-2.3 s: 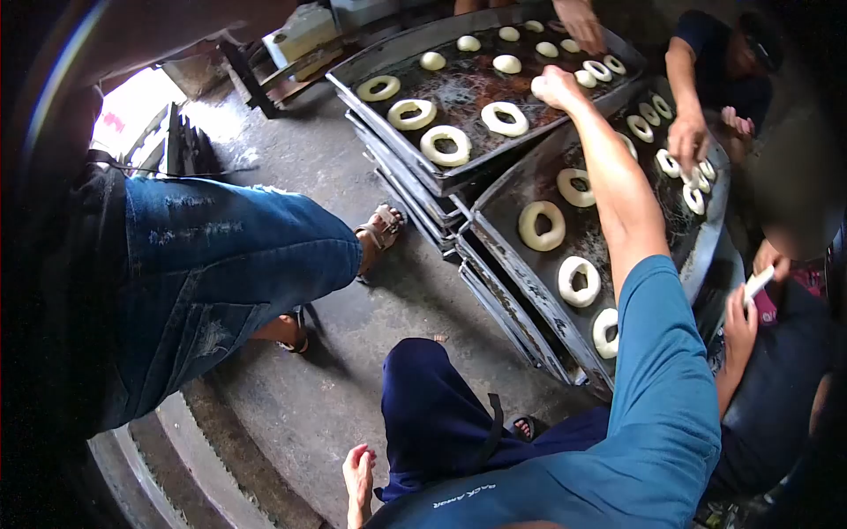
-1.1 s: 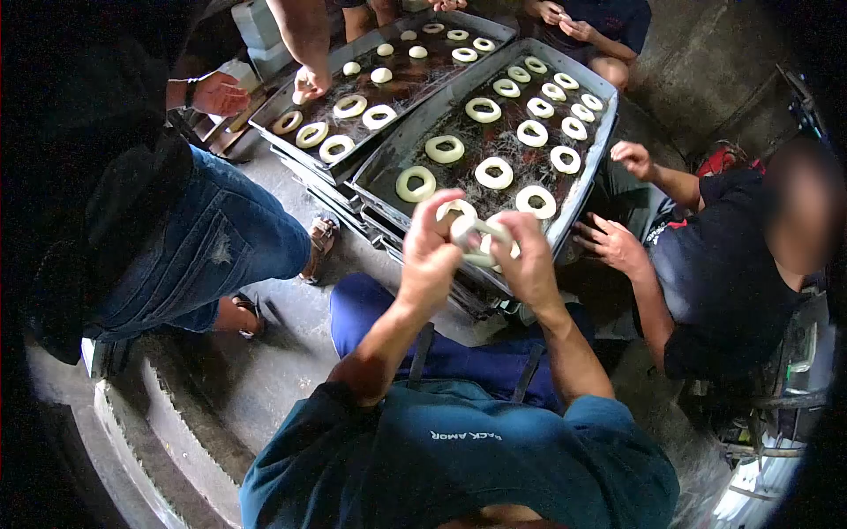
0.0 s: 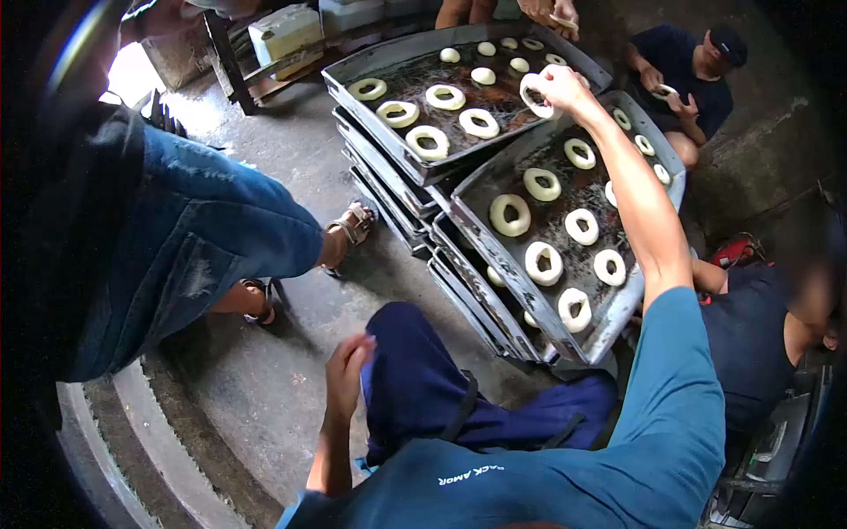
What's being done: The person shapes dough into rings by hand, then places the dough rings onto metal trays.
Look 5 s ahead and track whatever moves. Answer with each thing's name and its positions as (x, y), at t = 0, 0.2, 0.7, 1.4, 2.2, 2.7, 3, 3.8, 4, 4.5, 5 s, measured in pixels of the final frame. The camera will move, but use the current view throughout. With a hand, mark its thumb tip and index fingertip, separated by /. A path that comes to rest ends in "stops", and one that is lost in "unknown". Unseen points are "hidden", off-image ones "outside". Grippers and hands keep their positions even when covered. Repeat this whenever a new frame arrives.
metal tray of dough rings: (569, 225) (569, 225) (569, 225) (562, 201) (598, 209) (645, 311) (516, 525) hidden (71, 402) (54, 208) (95, 169)
piece of pale dough: (536, 95) (507, 85) (529, 92) stops
left hand: (362, 350)/(364, 338) (314, 413)/(314, 406) (325, 397)/(330, 396) (578, 281)/(513, 249) (577, 307)/(543, 264) outside/(527, 516) unknown
right hand: (530, 81)/(538, 88) (502, 59)/(504, 71) (520, 73)/(528, 70) (670, 229)/(673, 232) (688, 233)/(688, 222) (759, 328)/(747, 310) (678, 515)/(678, 511) unknown

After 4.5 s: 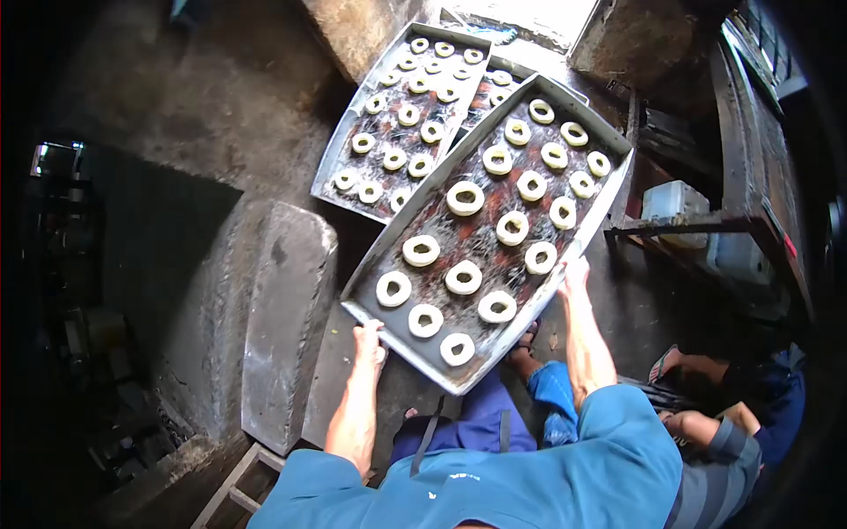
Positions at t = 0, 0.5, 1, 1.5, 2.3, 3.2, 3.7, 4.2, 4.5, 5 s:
metal tray of dough rings: (487, 227) (514, 150) (514, 148) (522, 145) (522, 145) (522, 145) hidden hidden hidden hidden
left hand: (379, 322)/(377, 328) (463, 216)/(461, 224) (470, 216)/(469, 221) (414, 197)/(412, 197) (382, 393)/(381, 373) outside/(554, 525) outside (580, 526)/(581, 525) (585, 510)/(589, 506) (588, 515)/(595, 509)
right hand: (569, 249)/(567, 253) (575, 146)/(575, 139) (567, 144)/(571, 140) (517, 247)/(516, 252) (501, 419)/(506, 409) outside outside outside outside (583, 515)/(591, 513)

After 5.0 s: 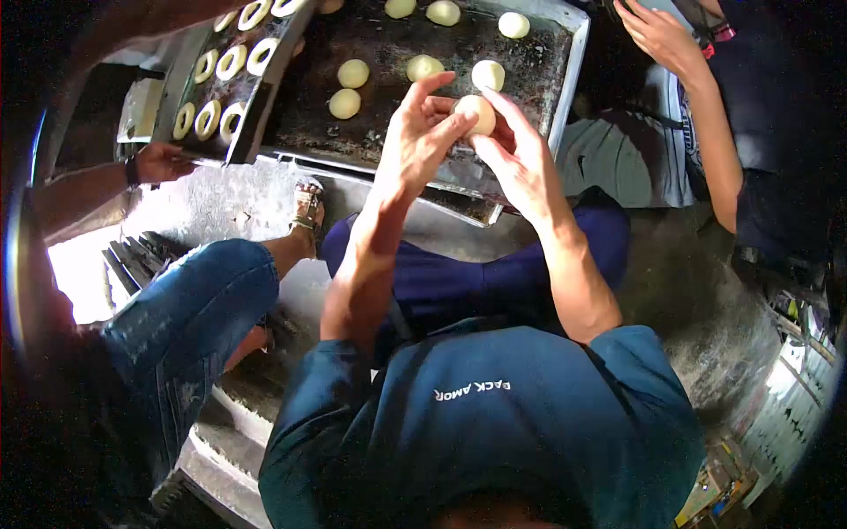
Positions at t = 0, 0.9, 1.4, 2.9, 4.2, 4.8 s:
piece of pale dough: (475, 115) (506, 122) (492, 153) (483, 162) stops
piece of pale dough: (488, 75) (488, 75) (488, 75) (489, 100) (478, 231) (485, 91)
left hand: (471, 115)/(455, 81) (492, 203)/(497, 189) (378, 193)/(405, 188) (307, 272)/(308, 250) (465, 262)/(478, 260) (310, 276)/(313, 255)
right hand: (474, 139)/(483, 92) (523, 93)/(512, 72) (567, 167)/(558, 181) (475, 106)/(483, 100) (484, 241)/(480, 231) (469, 54)/(482, 80)

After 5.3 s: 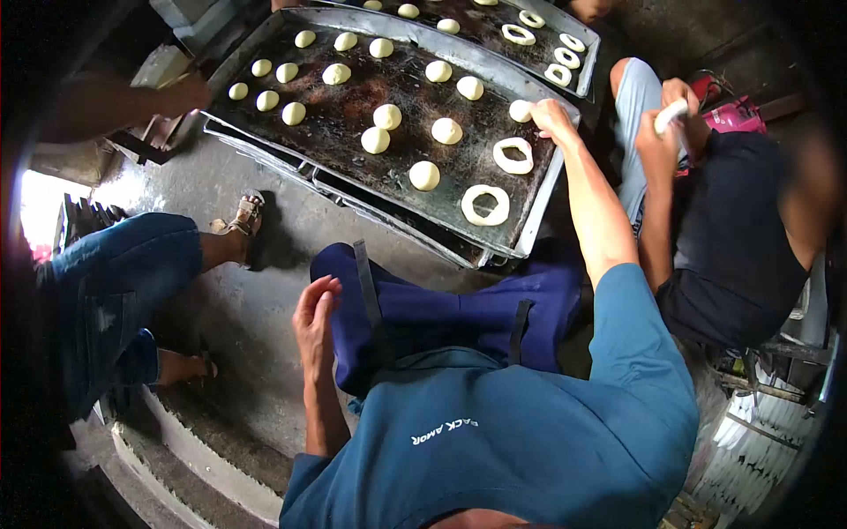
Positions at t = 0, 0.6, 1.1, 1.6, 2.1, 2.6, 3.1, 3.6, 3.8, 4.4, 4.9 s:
piece of pale dough: (521, 111) (477, 213) (507, 237) (474, 198) (524, 113) (528, 123) stops
piece of pale dough: (423, 175) (423, 175) (423, 175) (423, 175) (423, 175) (423, 175) (446, 204) (434, 225) (434, 219) (433, 178) (426, 178)
left hand: (327, 292)/(329, 278) (476, 223)/(467, 186) (492, 273)/(500, 248) (427, 205)/(445, 200) (306, 308)/(306, 295) (331, 280)/(345, 276) (441, 221)/(426, 183) (421, 249)/(406, 191) (414, 227)/(423, 214) (366, 231)/(359, 201) (303, 307)/(307, 294)
right hand: (531, 100)/(535, 121) (485, 224)/(488, 202) (535, 202)/(533, 187) (507, 193)/(507, 201) (529, 83)/(525, 103) (429, 162)/(440, 160) (453, 223)/(450, 203) (453, 231)/(457, 215) (455, 225)/(451, 218) (422, 176)/(434, 178) (430, 150)/(439, 161)

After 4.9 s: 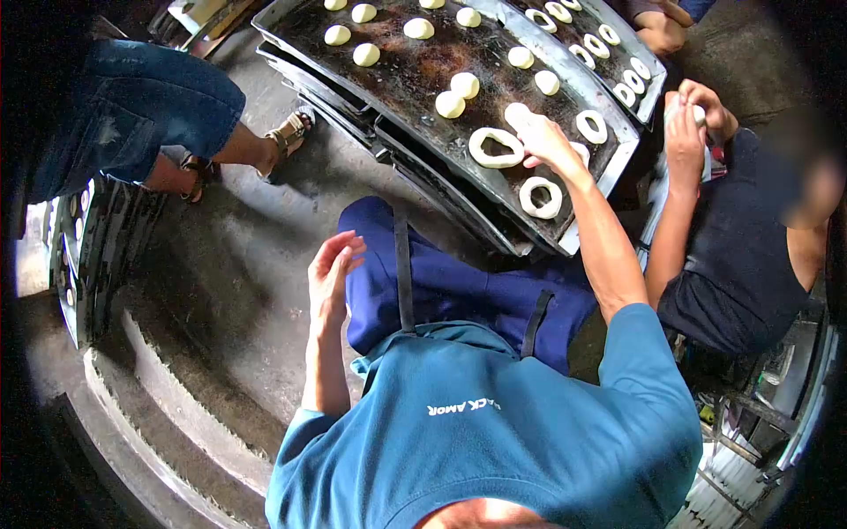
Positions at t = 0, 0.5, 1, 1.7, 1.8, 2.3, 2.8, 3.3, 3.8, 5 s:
piece of pale dough: (517, 115) (506, 128) (551, 187) (524, 183) (524, 165) (518, 108) stops
piece of pale dough: (547, 82) (547, 82) (547, 82) (547, 82) (547, 82) (547, 82) (535, 79) (544, 193) (521, 193) (538, 75)
left hand: (349, 247)/(353, 234) (463, 178)/(459, 154) (560, 211)/(560, 165) (501, 166)/(512, 159) (505, 170)/(510, 149) (317, 260)/(317, 243) (370, 247)/(370, 221) (543, 212)/(553, 167) (531, 163)/(537, 164) (320, 278)/(321, 269)
right hand: (518, 121)/(519, 134) (518, 128)/(520, 120) (570, 189)/(577, 168) (565, 199)/(557, 206) (572, 156)/(566, 161) (533, 80)/(528, 99) (537, 76)/(546, 76) (559, 195)/(565, 167) (548, 209)/(543, 205) (520, 56)/(526, 63)

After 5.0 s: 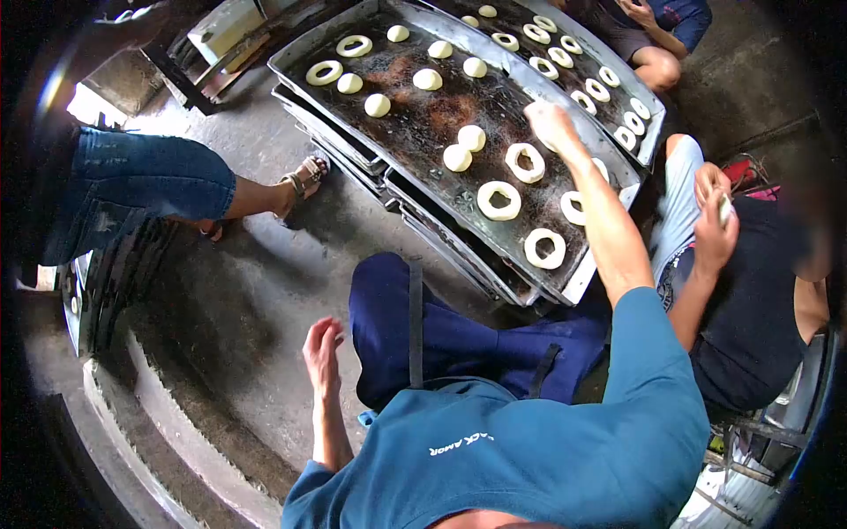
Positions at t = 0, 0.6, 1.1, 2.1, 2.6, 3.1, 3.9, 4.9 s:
piece of pale dough: (543, 127) (508, 98) stops
piece of pale dough: (471, 138) (505, 206) (529, 236) (482, 121) (468, 124) stops
piece of pale dough: (457, 157) (457, 157) (457, 157) (457, 157) (457, 157) (481, 215) (503, 225) (449, 160)
left hand: (331, 327)/(331, 318) (510, 221)/(505, 191) (545, 258)/(540, 196) (380, 273)/(378, 241) (324, 340)/(324, 328) (485, 227)/(478, 196) (523, 233)/(532, 229) (323, 329)/(326, 316)
right hand: (526, 111)/(531, 116) (529, 206)/(521, 196) (552, 257)/(552, 245) (464, 114)/(478, 126) (466, 128)/(473, 133) (499, 221)/(492, 212) (555, 246)/(553, 226) (434, 138)/(440, 149)

